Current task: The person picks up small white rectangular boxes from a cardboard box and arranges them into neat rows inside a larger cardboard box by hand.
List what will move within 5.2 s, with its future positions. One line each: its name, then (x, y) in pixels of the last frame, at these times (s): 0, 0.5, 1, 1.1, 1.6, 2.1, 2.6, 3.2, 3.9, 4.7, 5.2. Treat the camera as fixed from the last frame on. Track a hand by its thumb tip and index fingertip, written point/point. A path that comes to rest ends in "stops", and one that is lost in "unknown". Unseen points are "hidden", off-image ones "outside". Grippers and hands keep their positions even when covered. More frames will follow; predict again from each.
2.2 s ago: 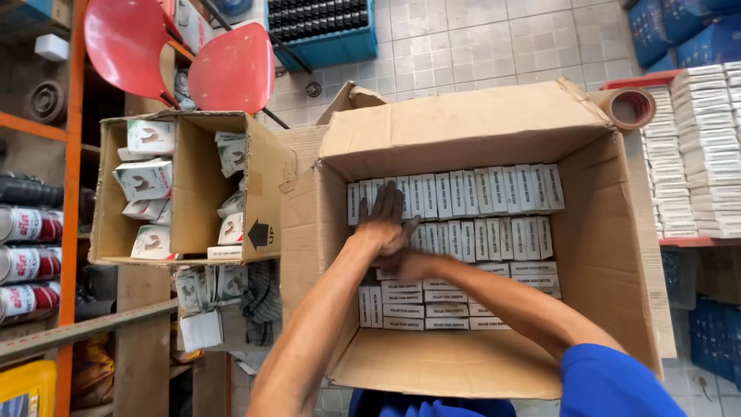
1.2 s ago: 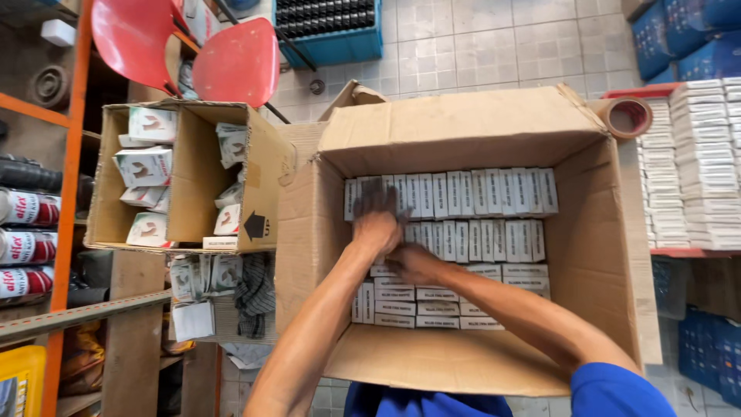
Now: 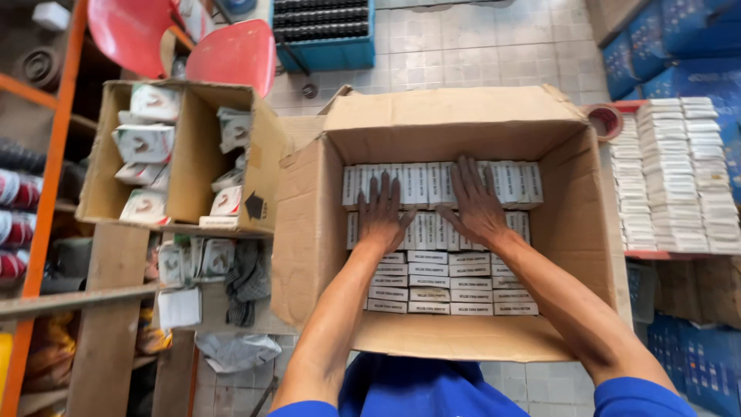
small white box: (144, 142) (144, 142) (157, 139) (160, 139) (146, 145) (152, 146) (217, 211) (230, 232) (435, 217) (505, 240) (534, 227)
left hand: (420, 212)/(401, 180) (317, 160)/(322, 162) (168, 145)/(117, 131) (175, 149)/(130, 131) (166, 164)/(140, 146) (167, 156)/(150, 138) (209, 255)/(226, 243) (231, 189)/(255, 196) (451, 220)/(434, 248) (529, 253)/(488, 226) (543, 229)/(516, 224)
right hand: (435, 213)/(450, 170) (397, 186)/(394, 184) (271, 243)/(274, 238) (271, 241)/(273, 234) (235, 258)/(242, 253) (235, 266)/(241, 261) (231, 178)/(226, 182) (200, 293)/(210, 219) (433, 260)/(449, 210) (481, 292)/(505, 285) (470, 316)/(487, 315)

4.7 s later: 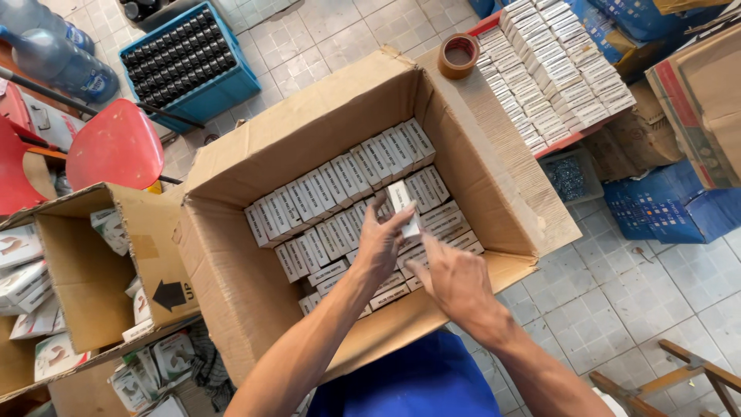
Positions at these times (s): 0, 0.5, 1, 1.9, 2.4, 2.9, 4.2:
small white box: (403, 208) (438, 177) stops
small white box: hidden hidden hidden (79, 237) (61, 245) (148, 303) (422, 189)
left hand: (423, 212)/(389, 200) (444, 176)/(425, 181) (433, 171)/(430, 173) (79, 224)/(89, 232) (71, 257)/(69, 258) (110, 342)/(84, 282) (430, 185)/(409, 195)
right hand: (405, 268)/(425, 248) (409, 293)/(425, 283) (409, 289)/(421, 271) (249, 304)/(254, 297) (208, 317)/(200, 307) (179, 327)/(195, 274) (425, 258)/(432, 238)

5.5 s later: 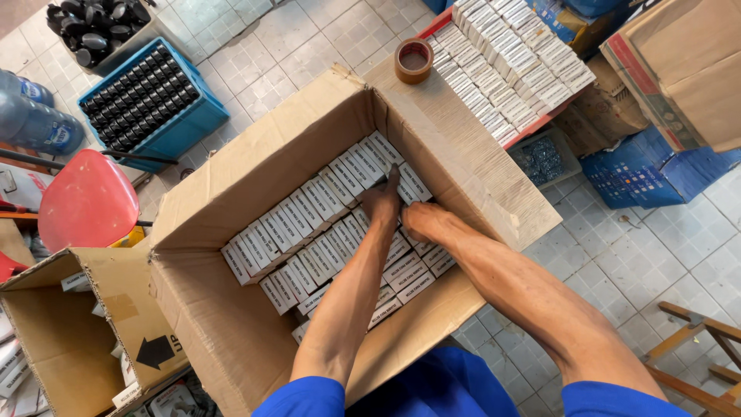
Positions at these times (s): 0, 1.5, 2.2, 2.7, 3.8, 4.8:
small white box: hidden (134, 354) (71, 369) (234, 335) (387, 192) (393, 192)
left hand: (405, 171)/(397, 194) (121, 340)/(118, 308) (56, 368)/(58, 351) (206, 292)/(247, 283) (392, 187)/(367, 194) (391, 183)/(386, 192)
right hand: (416, 231)/(418, 238) (305, 310)/(321, 309) (245, 352)/(239, 348) (222, 277)/(209, 273) (397, 213)/(398, 224) (396, 245)/(402, 236)

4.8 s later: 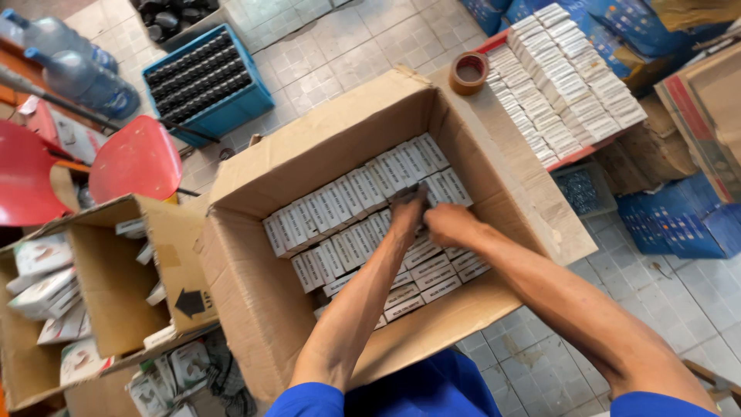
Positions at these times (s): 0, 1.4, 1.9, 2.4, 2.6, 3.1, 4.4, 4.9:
small white box: hidden (92, 326) (210, 293) (393, 229) (424, 216) (426, 200) (418, 202) (418, 202)
left hand: (434, 184)/(426, 193) (108, 336)/(106, 315) (238, 287)/(214, 249) (406, 215)/(396, 222) (438, 203)/(421, 212) (429, 189)/(416, 201) (213, 263)/(219, 285) (179, 317)/(195, 275)
right hand: (429, 245)/(436, 237) (253, 331)/(249, 324) (225, 319)/(227, 273) (408, 292)/(416, 278) (419, 290)/(437, 280) (416, 262)/(426, 257) (416, 254)/(429, 250) (385, 282)/(408, 282)

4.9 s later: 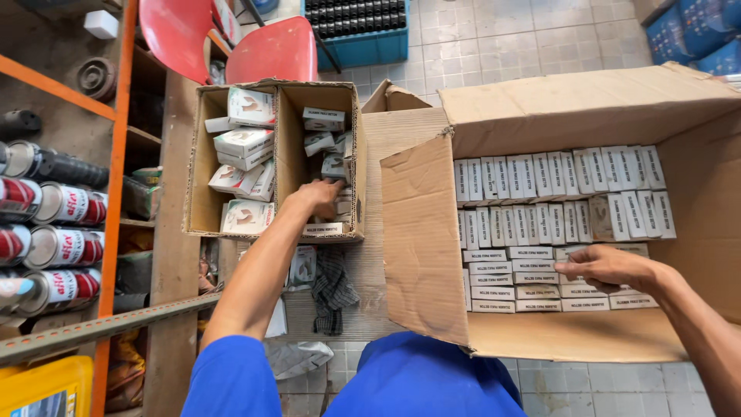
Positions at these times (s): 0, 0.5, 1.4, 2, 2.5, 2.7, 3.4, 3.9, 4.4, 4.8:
small white box: hidden hidden (440, 238) (543, 181) (403, 237) (437, 236) (575, 265) (590, 262) (596, 267) (562, 293)
small white box: hidden hidden (408, 246) (360, 238) (360, 224) (396, 228) (540, 256) (566, 252) (574, 254) (556, 271)
left hand: (326, 220)/(345, 188) (333, 210)/(335, 186) (400, 261)/(432, 217) (301, 235)/(366, 206) (330, 236)/(353, 192) (403, 240)/(381, 190) (543, 247)/(537, 205) (607, 305)/(554, 211) (600, 306)/(568, 217) (589, 300)/(558, 251)
right hand: (554, 277)/(579, 287) (540, 288)/(571, 302) (438, 264)/(433, 205) (508, 246)/(581, 167) (390, 300)/(388, 232) (436, 290)/(438, 236) (547, 311)/(595, 221) (559, 306)/(609, 226) (580, 323)/(631, 223) (564, 303)/(564, 275)

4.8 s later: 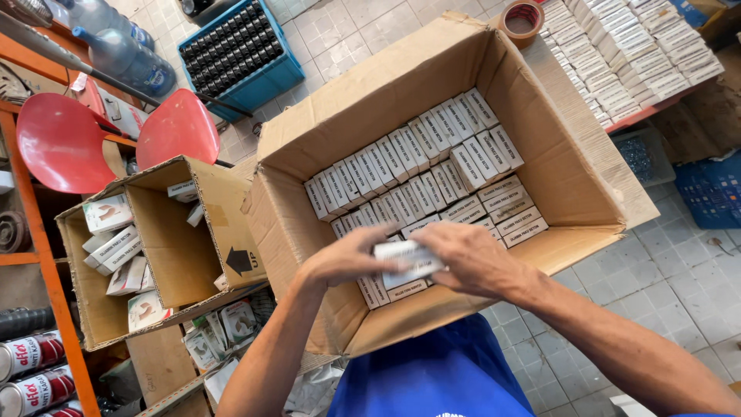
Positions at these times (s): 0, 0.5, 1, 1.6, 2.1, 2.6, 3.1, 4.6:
small white box: (413, 271) (447, 172) (453, 165) (458, 171) (459, 168) (460, 166) (459, 167) (449, 173)
small white box: (402, 253) (433, 180) (439, 171) (442, 175) (444, 171) (446, 171) (446, 172) (435, 181)
left hand: (412, 277)/(401, 232) (455, 179)/(451, 202) (458, 174)/(433, 185) (454, 175)/(435, 187) (473, 184)/(442, 184) (479, 181)/(439, 182) (475, 181)/(441, 181) (362, 171)/(370, 204)
right hand: (428, 276)/(418, 251) (450, 213)/(454, 190) (461, 204)/(460, 199) (461, 234)/(464, 238) (470, 241)/(483, 233) (480, 217)/(488, 222) (469, 228)/(482, 227) (417, 236)/(422, 234)

